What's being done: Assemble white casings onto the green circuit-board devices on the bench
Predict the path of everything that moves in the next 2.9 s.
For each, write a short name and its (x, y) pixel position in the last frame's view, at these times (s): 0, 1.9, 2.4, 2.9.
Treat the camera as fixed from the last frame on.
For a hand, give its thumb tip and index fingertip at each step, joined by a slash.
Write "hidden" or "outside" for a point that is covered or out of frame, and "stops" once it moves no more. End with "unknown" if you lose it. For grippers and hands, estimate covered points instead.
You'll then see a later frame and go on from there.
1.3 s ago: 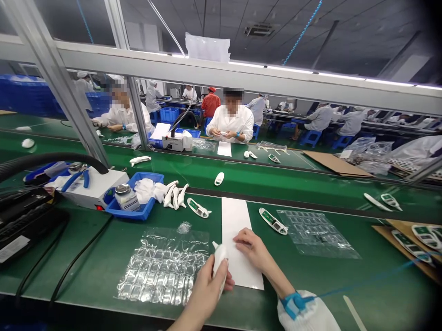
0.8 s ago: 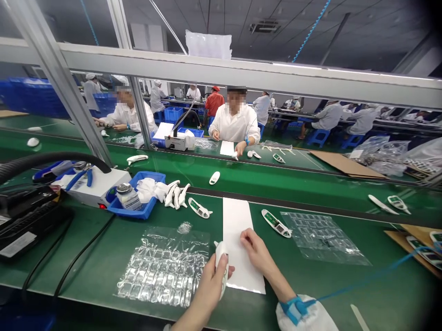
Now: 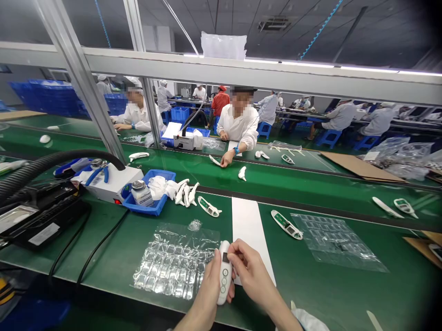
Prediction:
assembled white thermometer: (224, 273) hidden hidden (227, 169)
thermometer body with green circuit board: (287, 224) hidden (286, 225) (274, 224)
right hand: (228, 252)/(231, 261) (275, 217)/(272, 214) (291, 230)/(288, 222) (280, 232)/(275, 220)

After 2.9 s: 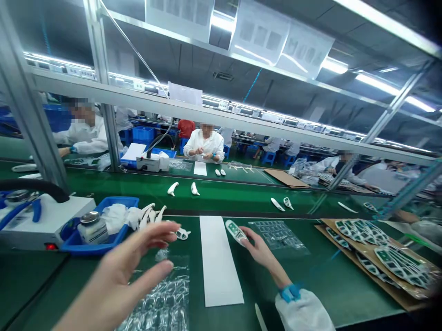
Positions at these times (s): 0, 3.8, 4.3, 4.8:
thermometer body with green circuit board: (237, 234) hidden hidden outside
white front casing with buttons: (277, 204) (136, 302) outside outside
right hand: (242, 239)/(237, 230) (159, 281)/(154, 281) (167, 273)/(168, 279) (157, 281)/(154, 288)

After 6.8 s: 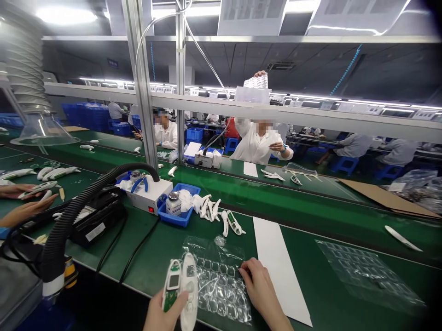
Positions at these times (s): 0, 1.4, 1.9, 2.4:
thermometer body with green circuit board: (172, 286) (205, 291) (179, 305) outside
white front casing with buttons: (189, 291) (220, 297) (196, 299) outside
left hand: (190, 287)/(186, 289) (215, 298)/(214, 292) (193, 308)/(192, 297) outside
right hand: (243, 266)/(243, 274) (225, 273)/(228, 284) (193, 294)/(196, 289) (44, 310)/outside

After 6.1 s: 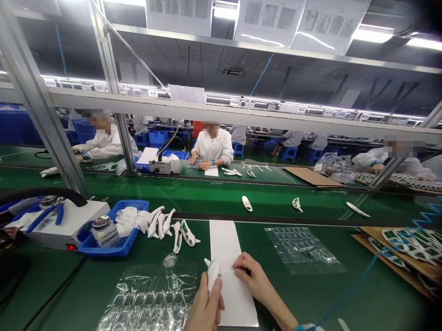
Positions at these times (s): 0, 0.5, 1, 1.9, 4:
thermometer body with green circuit board: (212, 283) (213, 280) (202, 298) (189, 306) (156, 196)
white front casing with buttons: (216, 283) (217, 280) (204, 298) (190, 306) (155, 195)
thermometer body with green circuit board: (297, 204) (297, 204) (297, 204) (297, 204) (189, 242)
left hand: (220, 275)/(219, 276) (219, 272)/(223, 284) (198, 270)/(216, 307) (190, 274)/(210, 304) (173, 266)/(173, 249)
right hand: (237, 267)/(234, 272) (239, 262)/(241, 269) (209, 276)/(212, 290) (202, 280)/(205, 293) (201, 218)/(200, 228)

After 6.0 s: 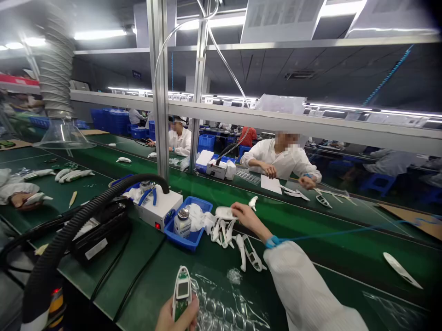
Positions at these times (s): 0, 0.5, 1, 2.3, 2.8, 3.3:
white front casing with buttons: (225, 213) (222, 262) outside outside outside outside
right hand: (229, 213)/(227, 215) (238, 303)/(233, 309) (254, 325)/outside outside outside outside

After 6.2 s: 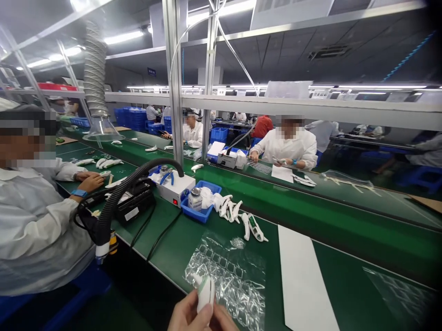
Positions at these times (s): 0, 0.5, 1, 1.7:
thermometer body with green circuit board: hidden hidden (281, 305) (279, 292)
white front casing with buttons: hidden hidden (287, 309) (284, 297)

